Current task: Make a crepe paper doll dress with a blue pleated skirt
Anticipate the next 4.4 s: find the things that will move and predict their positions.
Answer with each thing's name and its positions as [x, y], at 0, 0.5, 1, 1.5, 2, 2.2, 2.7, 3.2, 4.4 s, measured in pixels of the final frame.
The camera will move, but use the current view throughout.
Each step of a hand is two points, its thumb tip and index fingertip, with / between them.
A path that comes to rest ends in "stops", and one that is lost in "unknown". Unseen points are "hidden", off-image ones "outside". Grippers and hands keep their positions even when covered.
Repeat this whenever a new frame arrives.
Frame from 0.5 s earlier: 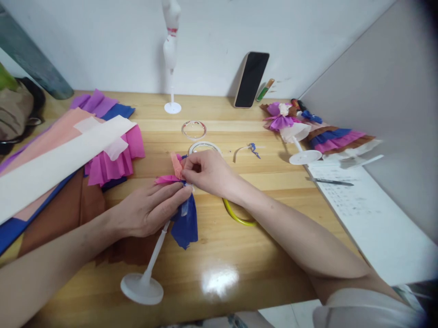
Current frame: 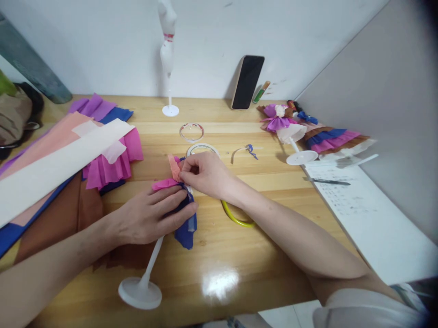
white doll mannequin on a stand with blue and pink crepe paper dress: [170, 206] [170, 206] [174, 203] [176, 200] stops
left hand: [177, 214]/[192, 207] [182, 211]/[197, 206] [185, 200]/[199, 195] [187, 192]/[200, 191] [178, 198]/[201, 190] [177, 197]/[198, 191] [175, 184]/[192, 174] unknown
right hand: [184, 174]/[188, 182] [182, 174]/[186, 182] [192, 177]/[198, 186] [208, 189]/[207, 199] [205, 190]/[210, 200] [205, 191]/[208, 201] [203, 202]/[208, 216] [201, 210]/[205, 213] [201, 225]/[194, 222]

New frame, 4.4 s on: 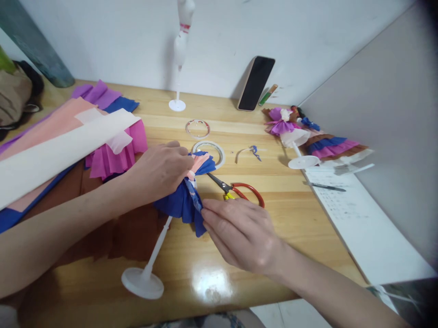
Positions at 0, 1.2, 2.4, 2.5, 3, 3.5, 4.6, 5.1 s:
white doll mannequin on a stand with blue and pink crepe paper dress: [181, 193] [182, 194] [182, 194] [182, 194] [185, 194] [188, 194] stops
left hand: [187, 167]/[180, 177] [187, 166]/[185, 175] [192, 173]/[188, 179] [192, 172]/[188, 179] [192, 173]/[189, 178] [193, 174]/[189, 179] stops
right hand: [208, 220]/[201, 217] [193, 187]/[220, 192] [223, 206]/[221, 211] [226, 211]/[219, 206] [226, 207]/[229, 179] [219, 218]/[245, 172] [199, 186]/[198, 191] [203, 183]/[203, 189]

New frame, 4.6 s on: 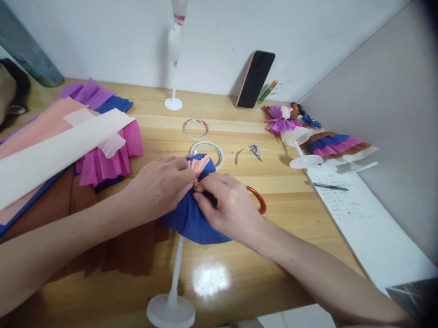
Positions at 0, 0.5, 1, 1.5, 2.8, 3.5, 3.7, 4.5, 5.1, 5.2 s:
scissors with red and yellow handles: [252, 199] [252, 199] [252, 199] [252, 199] [252, 199] [252, 199] [240, 204] [260, 201] stops
right hand: [198, 191]/[197, 196] [201, 187]/[202, 193] [200, 183]/[203, 190] [200, 183]/[202, 191] [201, 184]/[199, 187] [225, 176]/[218, 178] [240, 187]/[236, 191] [222, 174]/[211, 176] [211, 181]/[205, 182] [207, 182]/[202, 183]

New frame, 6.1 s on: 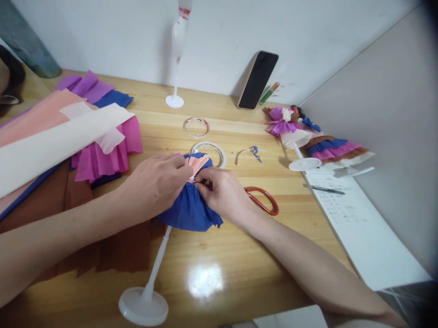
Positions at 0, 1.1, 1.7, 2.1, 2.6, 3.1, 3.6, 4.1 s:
white doll mannequin on a stand with blue and pink crepe paper dress: [182, 198] [181, 197] [182, 198] [181, 197] [181, 198] [183, 198] [184, 198] [173, 200]
left hand: [185, 176]/[183, 182] [185, 162]/[194, 131] [171, 189]/[187, 184] [180, 197]/[184, 203] [178, 165]/[162, 186] [198, 180]/[172, 193] [206, 179]/[179, 198] [185, 179]/[166, 187]
right hand: [198, 185]/[197, 188] [208, 173]/[211, 180] [204, 185]/[181, 175] [201, 188]/[179, 183] [209, 178]/[189, 169] [224, 164]/[219, 168] [228, 186]/[232, 189] [229, 192]/[228, 193]

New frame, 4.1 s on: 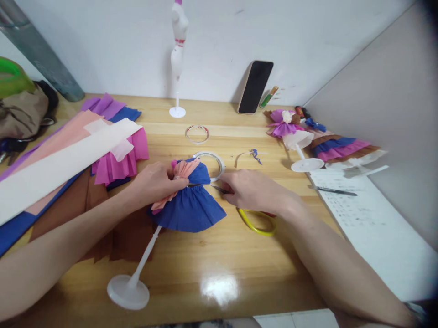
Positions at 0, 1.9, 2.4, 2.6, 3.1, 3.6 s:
white doll mannequin on a stand with blue and pink crepe paper dress: [175, 200] hidden [176, 212] [179, 216] stops
right hand: [228, 193]/[228, 195] [216, 176]/[213, 178] [189, 217]/[183, 198] [187, 212]/[188, 207] [178, 225]/[180, 207] [185, 204]/[187, 203]

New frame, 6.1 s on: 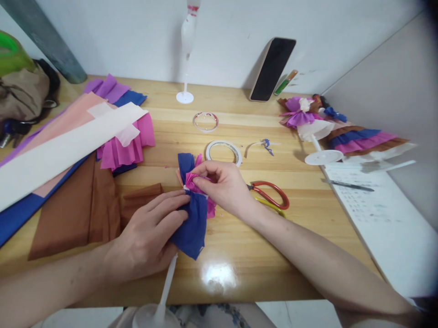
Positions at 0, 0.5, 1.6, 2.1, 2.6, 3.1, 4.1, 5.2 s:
left hand: [174, 225]/[193, 220] [176, 229]/[196, 215] [184, 229]/[195, 216] [181, 229]/[197, 211] [188, 228]/[200, 211] [184, 217]/[200, 207] [177, 216]/[188, 196] [181, 207]/[196, 205]
right hand: [193, 179]/[188, 181] [193, 179]/[187, 180] [194, 181]/[198, 188] [192, 183]/[193, 188] [192, 182]/[190, 187] [192, 183]/[192, 187] [202, 195]/[209, 199] [188, 184]/[200, 196]

